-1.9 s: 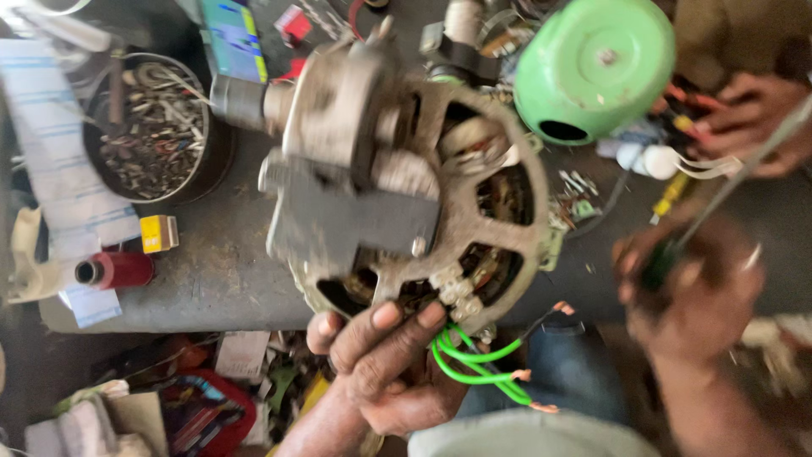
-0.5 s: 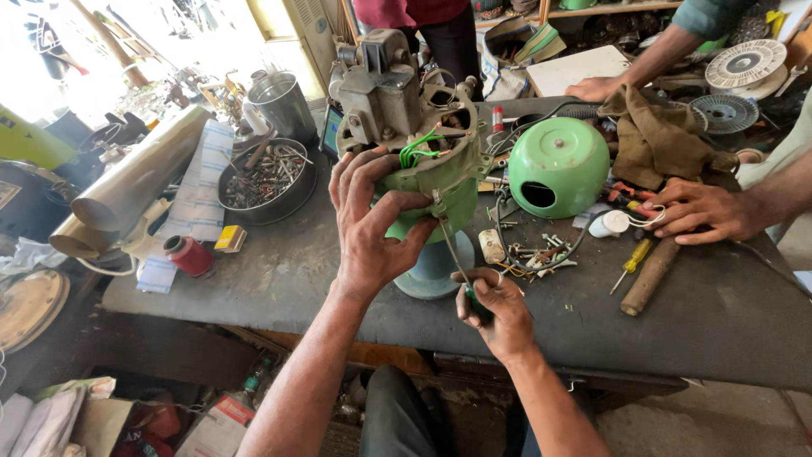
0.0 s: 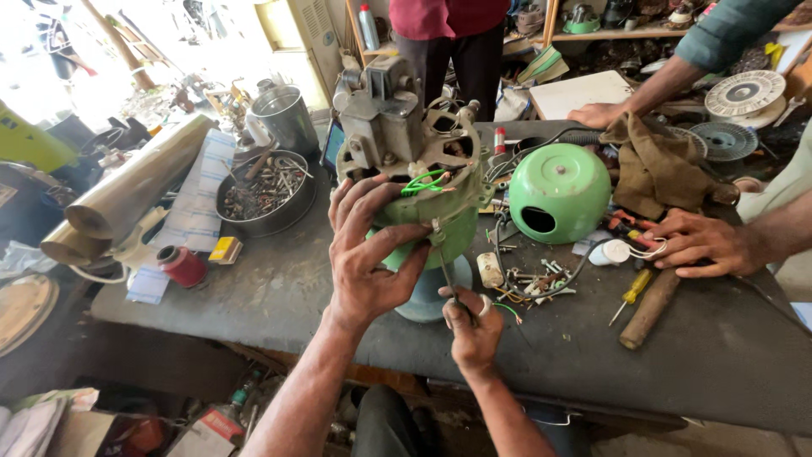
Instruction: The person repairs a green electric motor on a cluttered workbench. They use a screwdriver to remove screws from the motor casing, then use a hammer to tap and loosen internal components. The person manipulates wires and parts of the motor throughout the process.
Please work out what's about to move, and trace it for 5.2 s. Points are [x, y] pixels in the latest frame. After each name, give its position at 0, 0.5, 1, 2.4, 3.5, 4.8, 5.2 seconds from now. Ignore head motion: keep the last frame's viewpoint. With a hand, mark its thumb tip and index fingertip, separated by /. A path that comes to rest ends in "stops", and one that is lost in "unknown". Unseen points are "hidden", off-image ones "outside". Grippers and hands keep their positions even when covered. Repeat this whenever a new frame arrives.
green electric motor on blue stand: [412, 190] [404, 189] [408, 186] [417, 185] [415, 191] [413, 176] [413, 173]
green-handled screwdriver: [452, 289] [441, 286] [439, 285] [447, 284] [479, 309] [563, 305] [563, 305]
left hand: [426, 247]/[424, 227] [425, 241]/[414, 232] [417, 247]/[412, 230] [424, 250]/[417, 232] [450, 274]/[441, 260] [443, 231]/[409, 187] [446, 239]/[445, 213]
right hand: [450, 301]/[444, 289] [460, 304]/[443, 289] [449, 304]/[431, 291] [448, 301]/[439, 287] [469, 324]/[468, 300] [456, 224]/[499, 95] [476, 212]/[503, 165]

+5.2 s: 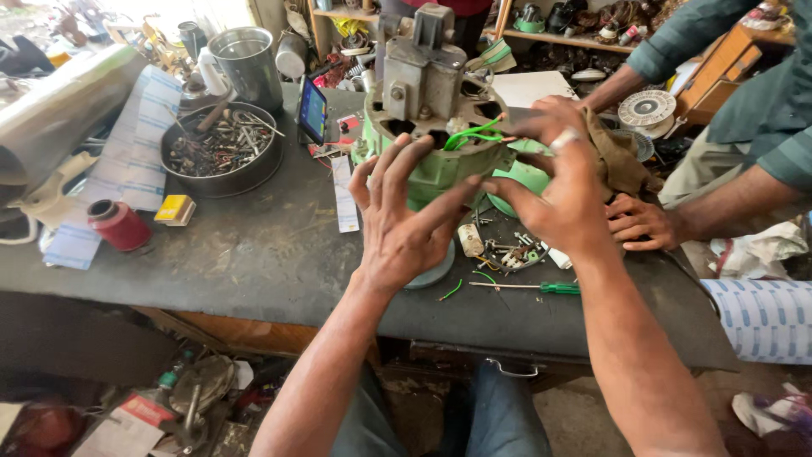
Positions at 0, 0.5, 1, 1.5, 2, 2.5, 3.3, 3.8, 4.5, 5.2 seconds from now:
green electric motor on blue stand: [429, 146] [421, 156] [426, 156] [426, 151] [422, 154] [423, 156] [433, 146] [433, 146] [424, 146] [437, 182]
left hand: [462, 208]/[471, 181] [453, 177]/[459, 162] [455, 176]/[467, 170] [448, 180]/[465, 179] [453, 180]/[467, 170] [439, 173]/[480, 144] [463, 204]/[473, 192] [461, 199]/[473, 190] [450, 201]/[470, 188] [456, 216]/[479, 199]
right hand: [490, 185]/[519, 143] [463, 203]/[442, 206] [462, 198]/[450, 199] [463, 198]/[443, 204] [459, 202]/[447, 202] [461, 202]/[450, 198] [489, 177]/[512, 112] [485, 183]/[506, 120] [468, 172]/[477, 161] [470, 191]/[473, 180]

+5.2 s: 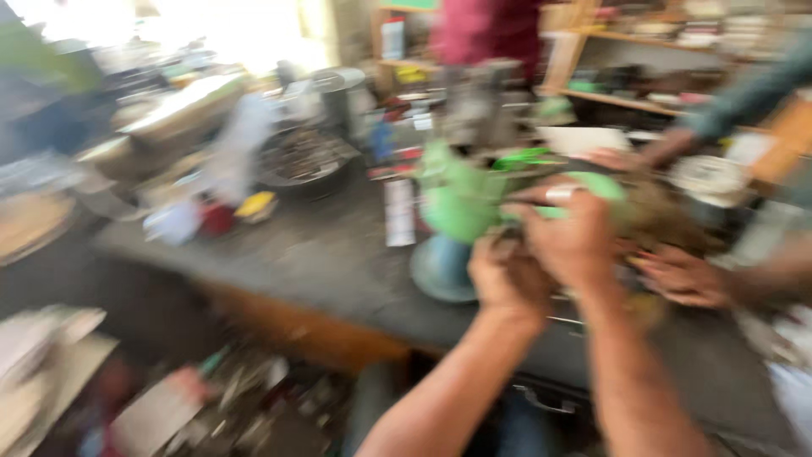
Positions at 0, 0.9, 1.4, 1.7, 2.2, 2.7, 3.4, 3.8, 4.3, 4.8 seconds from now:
green electric motor on blue stand: [476, 178] [476, 178] [476, 178] [476, 178] [476, 178] [504, 169] [490, 172] stops
green-handled screwdriver: [567, 322] [567, 322] [610, 330] [616, 339] [753, 371] [519, 297] [503, 282] [471, 257] [466, 248] [451, 246]
left hand: [498, 230]/[521, 217] [561, 324]/[558, 316] [566, 329]/[569, 317] [582, 329]/[582, 318] [503, 248]/[485, 227] [470, 195]/[449, 142] [492, 210]/[465, 176] [453, 206]/[447, 184] stops
right hand: [513, 205]/[516, 195] [582, 320]/[585, 299] [609, 359]/[607, 336] [617, 359]/[609, 350] [757, 417]/[753, 383] [526, 324]/[518, 311] [509, 310]/[503, 294] [472, 287]/[464, 274] [465, 279]/[460, 266] [451, 275]/[435, 266]

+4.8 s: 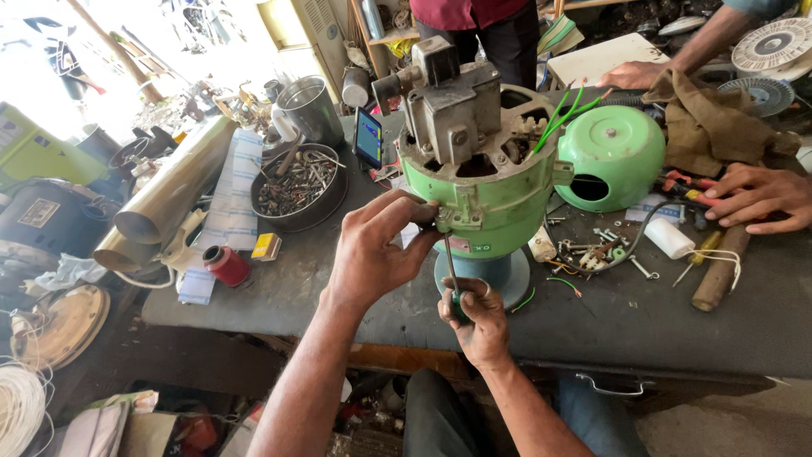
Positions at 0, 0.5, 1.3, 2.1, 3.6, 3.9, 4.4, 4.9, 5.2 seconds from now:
green-handled screwdriver: [453, 282] [457, 307] [459, 289] [455, 284] [463, 280] [465, 266] [470, 295] stops
left hand: [436, 234]/[428, 214] [455, 214]/[435, 232] [439, 214]/[428, 231] [480, 144]/[403, 78] [452, 144]/[371, 91] [461, 256]/[439, 240] [447, 254]/[433, 240] stops
right hand: [468, 296]/[446, 287] [465, 308]/[440, 299] [469, 317]/[455, 291] [469, 306]/[451, 282] [465, 298]/[450, 279] [451, 299]/[453, 279] [459, 295]/[453, 280] [459, 290]/[446, 265] [462, 288]/[449, 266]

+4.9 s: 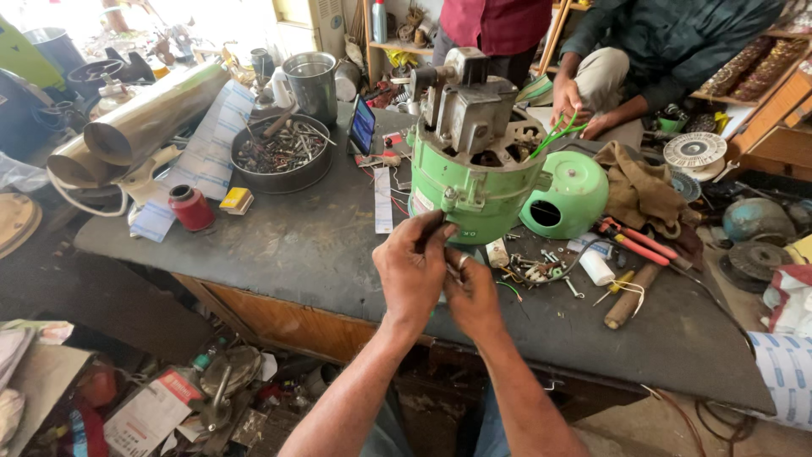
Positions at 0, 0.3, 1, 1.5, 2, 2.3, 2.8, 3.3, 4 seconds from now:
green electric motor on blue stand: [476, 171] [476, 171] [474, 191] [479, 177] [479, 176] [468, 176] [460, 171] stops
green-handled screwdriver: [452, 270] [452, 269] [467, 290] [580, 275] [601, 287] [617, 296] stops
left hand: [445, 222]/[439, 209] [445, 224]/[439, 213] [458, 235]/[439, 203] [466, 233]/[449, 204] [477, 241]/[445, 200] [462, 226]/[433, 199] [450, 219]/[438, 212] stops
right hand: [439, 271]/[433, 248] [440, 272]/[433, 251] [453, 295]/[456, 278] [589, 284]/[586, 271] [564, 244]/[566, 227] [463, 210]/[450, 190] [465, 198]/[444, 187] [457, 200]/[443, 183] [456, 205]/[444, 187]

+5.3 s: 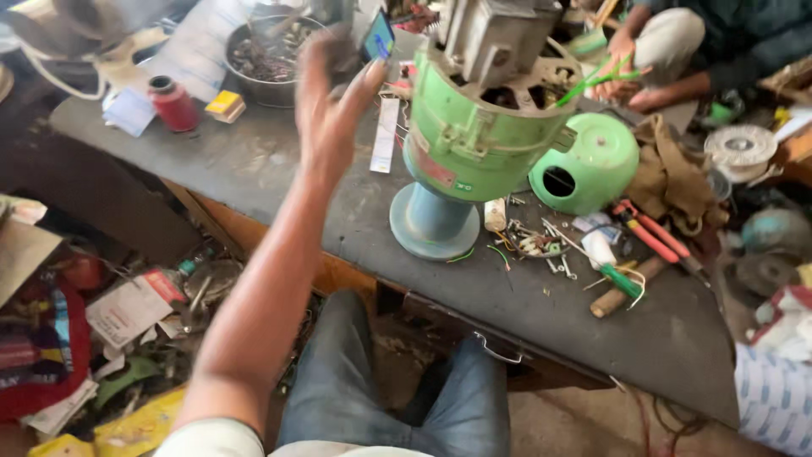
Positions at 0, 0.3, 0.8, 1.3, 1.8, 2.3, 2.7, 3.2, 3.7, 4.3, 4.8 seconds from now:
green electric motor on blue stand: [482, 121] [442, 110] [458, 111] [478, 144] [455, 155] [445, 112] [465, 114] [470, 90] [469, 91] [474, 95] [469, 99]
green-handled screwdriver: [596, 263] [596, 263] [596, 263] [596, 263] [596, 263] [596, 263] [622, 229] [518, 234] [448, 202] [430, 188] [441, 192]
left hand: [383, 75]/[342, 33] outside [408, 18]/[420, 29] [403, 83]/[405, 97] [374, 152]/[360, 130] [388, 148]/[386, 94] [416, 145]/[412, 108] [444, 150]/[438, 113] [431, 140]/[431, 110] [425, 131]/[423, 122] [421, 150]/[430, 120]
right hand: [610, 209]/[658, 194] [678, 227]/[757, 200] [444, 199]/[541, 156] [493, 200]/[526, 148] [504, 150]/[510, 130] [605, 246]/[616, 226] [603, 231]/[608, 209] [481, 244]/[487, 221] [437, 236]/[427, 215] [415, 210]/[400, 193] [428, 213]/[423, 196]

